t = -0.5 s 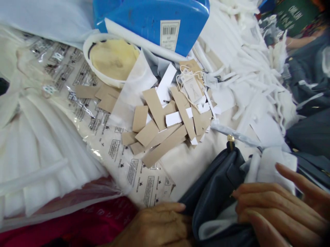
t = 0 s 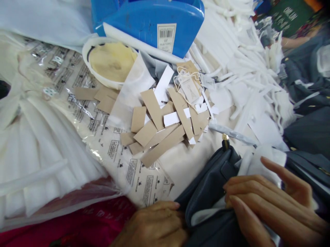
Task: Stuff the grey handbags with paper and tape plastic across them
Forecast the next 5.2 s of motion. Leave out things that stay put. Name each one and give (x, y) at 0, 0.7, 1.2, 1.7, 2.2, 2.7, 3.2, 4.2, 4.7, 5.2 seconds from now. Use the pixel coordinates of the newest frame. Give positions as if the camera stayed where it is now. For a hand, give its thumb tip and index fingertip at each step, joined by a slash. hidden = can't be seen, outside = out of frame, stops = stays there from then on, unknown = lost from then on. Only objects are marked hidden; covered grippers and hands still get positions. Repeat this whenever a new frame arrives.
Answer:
grey handbag: (217, 202) outside (210, 239) (199, 225) (193, 192) outside outside outside outside hidden
white foam sheet: (247, 113) (247, 113) (247, 113) (247, 113) (249, 100) hidden outside (162, 226) (182, 203) (190, 195)
right hand: (236, 200)/(228, 210) (205, 191)/(205, 208) (224, 188)/(220, 207) (210, 174)/(207, 188) (201, 169)/(202, 180) (219, 183)/(214, 198) outside (218, 206)/(216, 224) (222, 224)/(222, 239) (227, 246)/(212, 237)

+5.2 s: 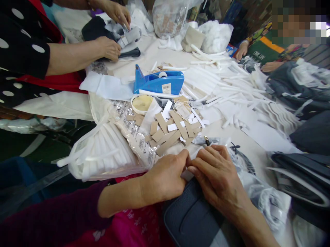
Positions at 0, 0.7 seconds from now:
left hand: (183, 178)/(187, 171) (183, 206)/(184, 187)
right hand: (191, 167)/(189, 172) (188, 164)/(197, 176)

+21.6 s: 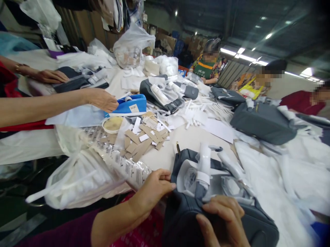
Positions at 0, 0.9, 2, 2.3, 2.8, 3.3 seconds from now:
grey handbag: (211, 202) (220, 214) (216, 213) (216, 213) (219, 211) (219, 208)
left hand: (178, 187)/(174, 175) (181, 187)/(191, 183) (195, 193)/(195, 193) (192, 197)/(194, 197) (207, 221)/(214, 215) (208, 210)/(212, 205)
right hand: (201, 212)/(207, 213) (241, 215)/(240, 231) (215, 223)/(219, 233) (226, 227)/(221, 232) (233, 229)/(229, 234) (229, 231)/(228, 226)

